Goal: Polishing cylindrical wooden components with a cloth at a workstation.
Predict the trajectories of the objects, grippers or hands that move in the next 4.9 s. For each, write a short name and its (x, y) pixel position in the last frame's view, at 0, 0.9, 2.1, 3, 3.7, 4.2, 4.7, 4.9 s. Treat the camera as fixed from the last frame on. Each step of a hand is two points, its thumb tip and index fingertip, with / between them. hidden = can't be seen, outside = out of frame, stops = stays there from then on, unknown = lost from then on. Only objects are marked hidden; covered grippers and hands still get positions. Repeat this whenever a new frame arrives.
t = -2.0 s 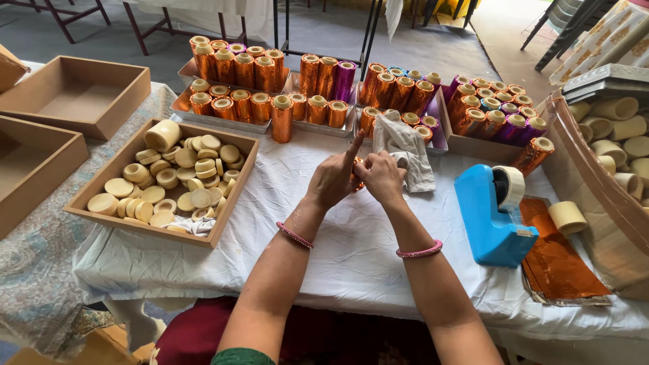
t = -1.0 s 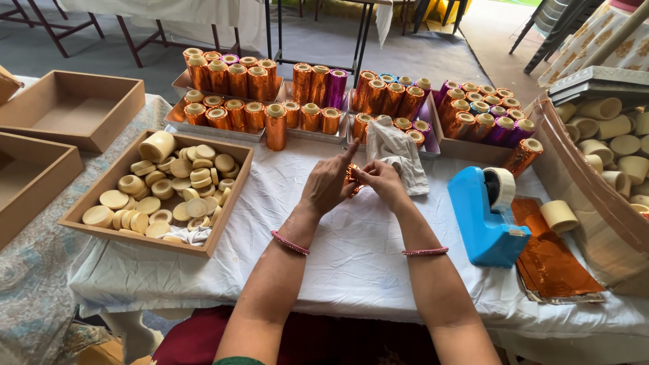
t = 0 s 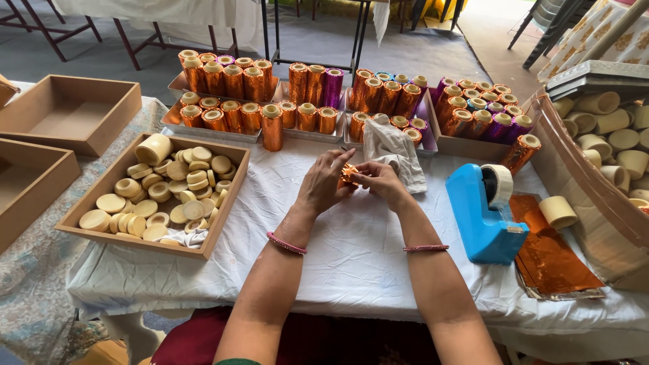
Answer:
short orange foil-wrapped cylinder: (347, 176) (337, 161) stops
thin metal tool: hidden hidden (349, 156) (336, 149) (340, 146) (343, 145) (341, 154) (341, 154)
left hand: (352, 187)/(351, 147) (342, 166)/(332, 144) (341, 186)/(335, 153) (343, 179)/(327, 150) (344, 179)/(328, 147) (343, 179)/(327, 155) (341, 180)/(325, 151) (342, 178)/(327, 148)
right hand: (354, 174)/(353, 172) (336, 178)/(349, 155) (341, 181)/(345, 170) (338, 179)/(341, 173) (336, 179)/(342, 168) stops

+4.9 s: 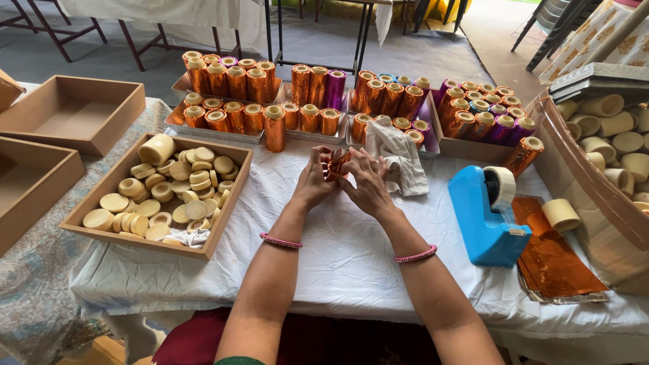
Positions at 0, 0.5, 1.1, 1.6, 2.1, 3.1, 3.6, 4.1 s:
left hand: (343, 179)/(327, 149) (345, 184)/(330, 150) (347, 185)/(333, 149) (346, 185)/(333, 146) (345, 184)/(334, 146) (349, 186)/(336, 148) (346, 186)/(339, 152) (347, 187)/(339, 156)

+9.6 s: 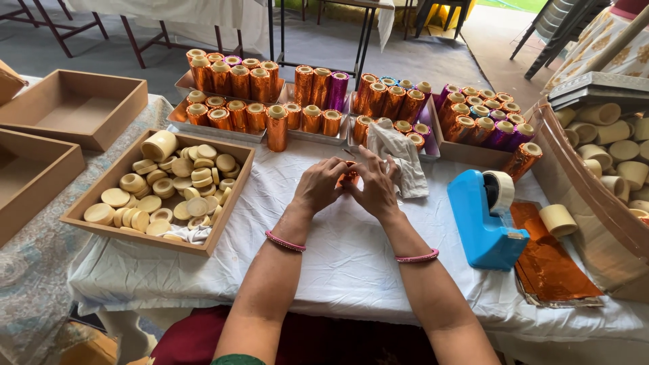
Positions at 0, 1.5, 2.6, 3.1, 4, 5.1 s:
small wooden ring cap: hidden hidden hidden (190, 129) hidden (360, 168)
left hand: (345, 185)/(350, 165) (348, 186)/(349, 162) (162, 179)/(159, 175) (194, 136)/(187, 131) (355, 182)/(361, 166) (358, 189)/(356, 166)
right hand: (344, 182)/(350, 168) (357, 162)/(355, 161) (350, 167)/(352, 162) (364, 160)/(364, 151) (372, 160)/(379, 148) (357, 177)/(360, 172)

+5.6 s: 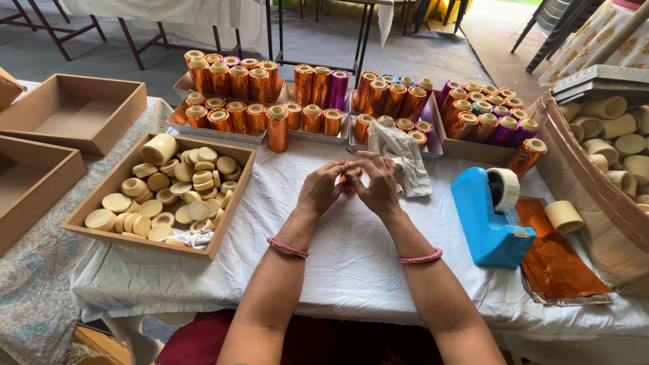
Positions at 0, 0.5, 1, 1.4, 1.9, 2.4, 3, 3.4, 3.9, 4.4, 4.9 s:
short orange foil-wrapped cylinder: (349, 184) (349, 183) (349, 182) (350, 177) (349, 179) (349, 178) (348, 175) (351, 175) (304, 149) (291, 139) (291, 139)
small wooden ring cap: (354, 168) (354, 171) (353, 170) (352, 168) (352, 168) (351, 168) (350, 167) (354, 168) (305, 142) (291, 131) (291, 131)
left hand: (348, 184)/(348, 163) (347, 183)/(349, 161) (345, 178)/(349, 162) (349, 184)/(345, 145) (349, 187)/(349, 162) (346, 185)/(347, 160) (341, 183)/(342, 145) (353, 185)/(350, 152) (313, 150)/(298, 143) (321, 165)/(307, 151) (320, 165)/(300, 147)
right hand: (348, 176)/(353, 164) (348, 176)/(354, 158) (347, 175)/(351, 167) (343, 176)/(361, 145) (346, 174)/(359, 148) (339, 178)/(352, 147) (338, 181)/(358, 145) (350, 170)/(368, 138) (341, 174)/(362, 139) (339, 179)/(357, 144) (336, 183)/(350, 146)

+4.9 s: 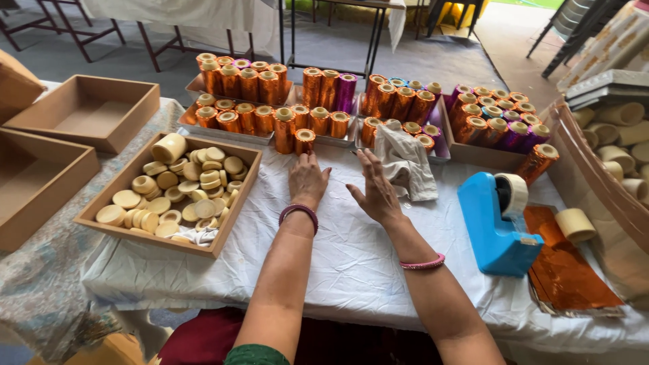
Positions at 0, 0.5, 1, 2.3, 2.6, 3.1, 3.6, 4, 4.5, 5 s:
off-white polishing cloth: (408, 161) (408, 161) (408, 161) (408, 161) (408, 161) (408, 161) (369, 144) (349, 123) (314, 166) (368, 136)
long bare wooden cylinder: hidden hidden hidden hidden outside (359, 184) (328, 159) (347, 173) (320, 147) (360, 182)
left hand: (331, 169)/(312, 151) (335, 175)/(322, 164) (349, 193)/(344, 174) (352, 192)/(347, 176) (356, 190)/(352, 176) (371, 177)/(365, 152) (317, 139)/(315, 133) (344, 143)/(359, 145) (302, 140)/(309, 139) (364, 159)/(368, 153)
right hand: (346, 187)/(360, 151) (348, 192)/(356, 157) (358, 182)/(362, 163) outside outside (368, 155)/(373, 147) (382, 171)/(374, 165) (336, 178)/(348, 141) (325, 192)/(325, 186) (364, 158)/(379, 131)

